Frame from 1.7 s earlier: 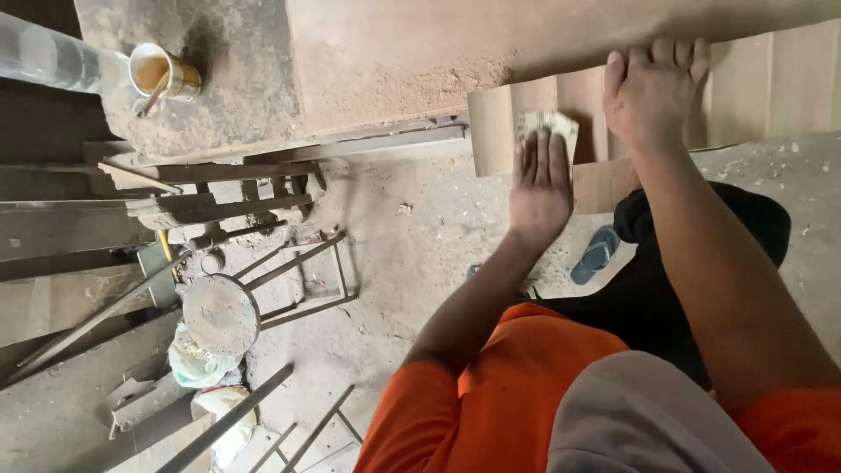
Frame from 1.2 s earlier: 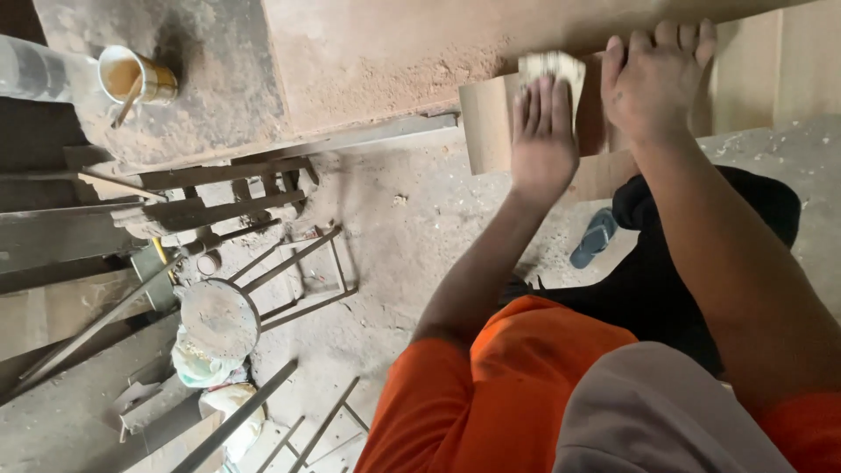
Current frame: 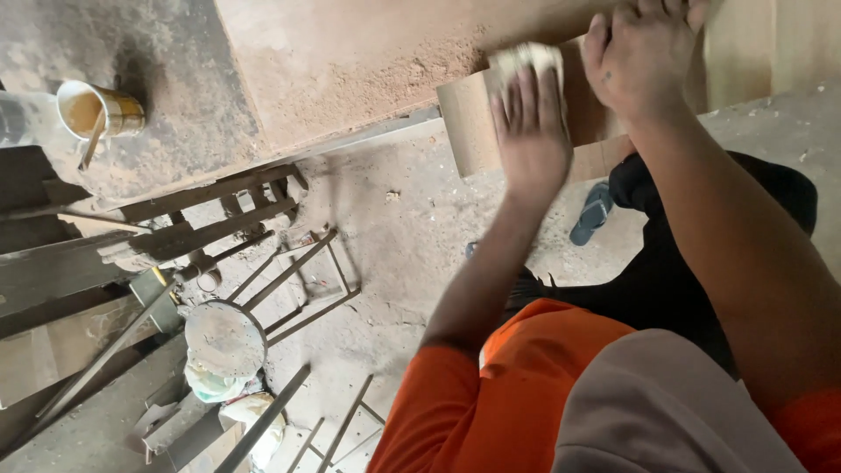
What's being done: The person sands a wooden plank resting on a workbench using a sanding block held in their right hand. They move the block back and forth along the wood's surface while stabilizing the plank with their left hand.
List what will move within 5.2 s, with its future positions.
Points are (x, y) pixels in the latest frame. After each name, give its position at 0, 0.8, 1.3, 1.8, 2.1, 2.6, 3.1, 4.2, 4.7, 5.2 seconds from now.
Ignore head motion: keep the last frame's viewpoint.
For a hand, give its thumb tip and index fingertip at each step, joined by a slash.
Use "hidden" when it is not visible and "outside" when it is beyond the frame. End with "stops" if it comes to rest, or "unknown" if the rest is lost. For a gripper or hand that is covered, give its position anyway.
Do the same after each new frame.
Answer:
folded sandpaper piece: (527, 66) (522, 58) (520, 55) (538, 126) (516, 51) (534, 109) (539, 140) (520, 122) (517, 130) (533, 260)
left hand: (560, 103)/(549, 69) (549, 97)/(539, 62) (555, 96)/(535, 65) (547, 177)/(551, 138) (547, 87)/(530, 53) (556, 161)/(550, 121) (561, 187)/(553, 149) (536, 158)/(530, 120) (539, 166)/(529, 126) (508, 285)/(541, 255)

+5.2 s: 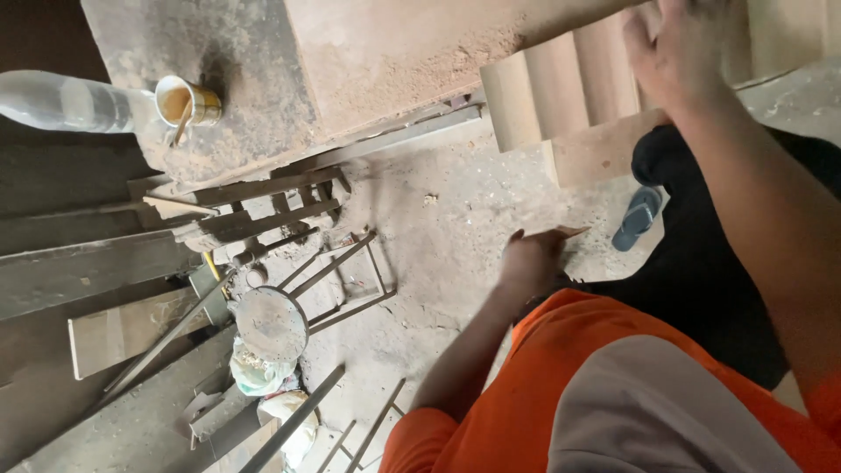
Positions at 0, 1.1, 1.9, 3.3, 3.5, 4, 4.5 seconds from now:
folded sandpaper piece: (568, 233) (566, 96) (567, 102) (552, 39) (564, 87) (568, 101) (563, 48)
left hand: (542, 257)/(576, 228) (518, 35)/(506, 48) (498, 35)/(497, 54) stops

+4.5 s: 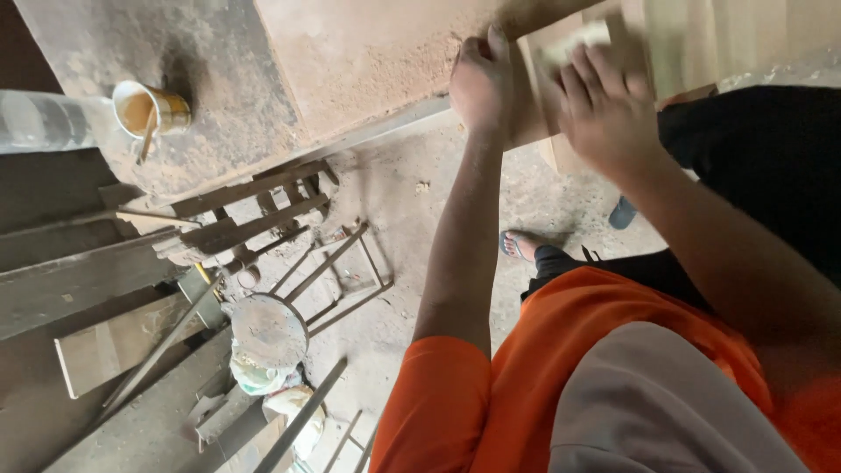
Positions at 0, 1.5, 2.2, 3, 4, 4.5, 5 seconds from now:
folded sandpaper piece: (574, 46) (582, 88) (554, 0) (545, 15) (557, 92) (559, 108) (550, 77)
right hand: (571, 97)/(570, 69) (569, 127)/(571, 95) (534, 66)/(545, 33) (523, 75)/(536, 32) (543, 133)/(544, 90) (543, 147)/(546, 103) (534, 120)/(540, 81)

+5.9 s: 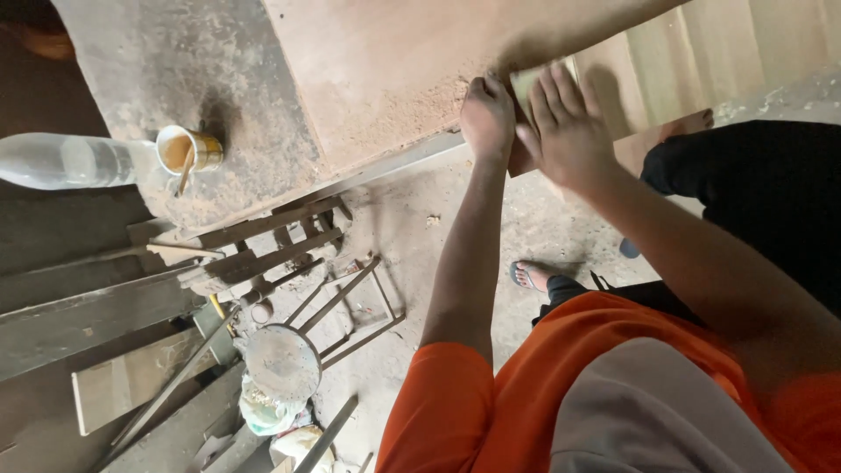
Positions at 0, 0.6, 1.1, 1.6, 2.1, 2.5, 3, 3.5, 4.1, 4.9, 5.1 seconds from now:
folded sandpaper piece: (541, 80) (565, 103) (579, 133) (583, 122) (570, 69) (580, 89) (563, 50) (567, 51) (583, 65) (578, 89) (572, 42)
left hand: (488, 73)/(501, 91) (489, 69)/(503, 89) (487, 71)/(502, 88) (491, 70)/(505, 88) (489, 70)/(501, 87) (488, 73)/(502, 91) (487, 73)/(499, 88) (487, 72)/(500, 88) (492, 66)/(489, 74) (632, 115)/(588, 88) (606, 82)/(584, 47)
right hand: (521, 134)/(535, 88) (548, 137)/(555, 111) (570, 167)/(567, 132) (576, 156)/(569, 127) (564, 116)/(564, 86) (575, 132)/(572, 105) (554, 98)/(561, 63) (570, 99)/(565, 64) (609, 60)/(616, 61) (657, 17)/outside (659, 16)/outside

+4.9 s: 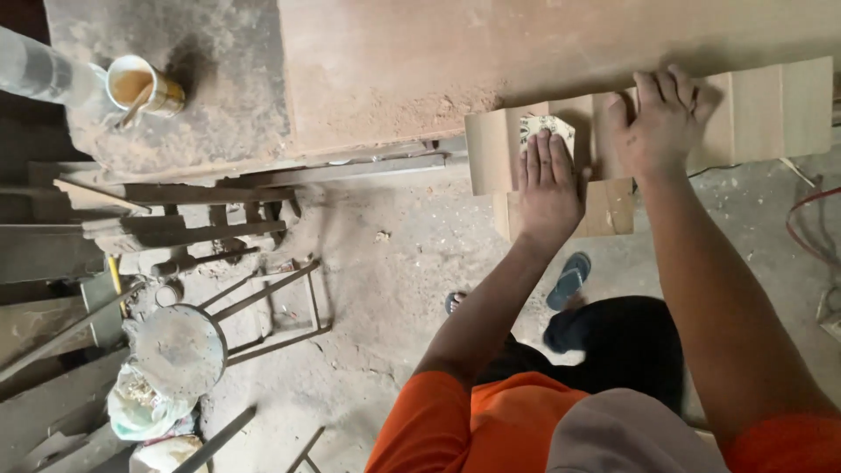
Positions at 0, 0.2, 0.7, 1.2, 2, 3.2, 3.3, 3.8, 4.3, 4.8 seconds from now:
folded sandpaper piece: (547, 134) (548, 94) (543, 151) (541, 154) (542, 149) (544, 176) (544, 133) (530, 97) (538, 133) (526, 166)
left hand: (586, 168)/(554, 136) (569, 137)/(557, 101) (556, 177)/(551, 146) (556, 189)/(550, 156) (558, 187)/(550, 153) (560, 208)/(560, 173) (551, 175)/(555, 140) (552, 144)/(545, 106) (553, 172)/(547, 136) (540, 197)/(537, 165)

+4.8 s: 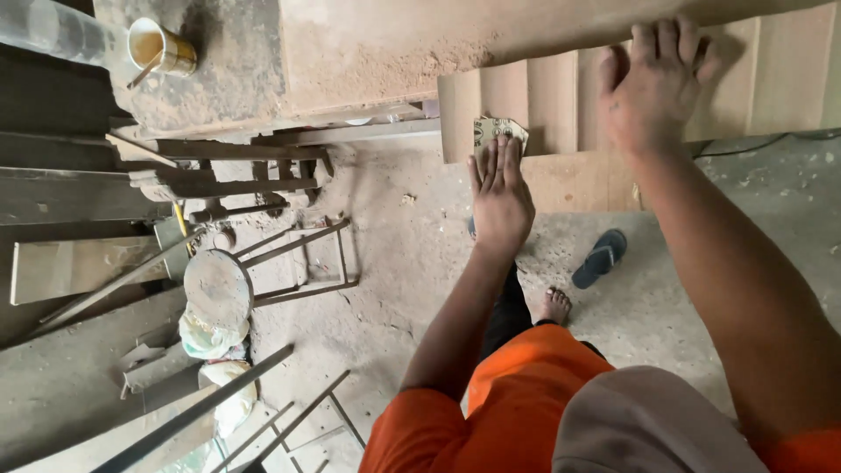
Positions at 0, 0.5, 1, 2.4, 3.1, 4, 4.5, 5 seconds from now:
folded sandpaper piece: (501, 135) (499, 91) (503, 63) (530, 114) (533, 53) (537, 69) (513, 191) (526, 263)
left hand: (515, 170)/(513, 135) (513, 136)/(513, 102) (530, 107)/(517, 71) (539, 159)/(541, 112) (549, 112)/(553, 66) (530, 129)/(547, 78) (554, 227)/(577, 180) (520, 243)/(525, 240)
right hand: (609, 56)/(637, 40) (611, 56)/(635, 45) (615, 59)/(635, 42) (616, 59)/(634, 42) (617, 58)/(635, 32) (619, 54)/(634, 32) (623, 57)/(637, 32) (558, 239)/(522, 210)

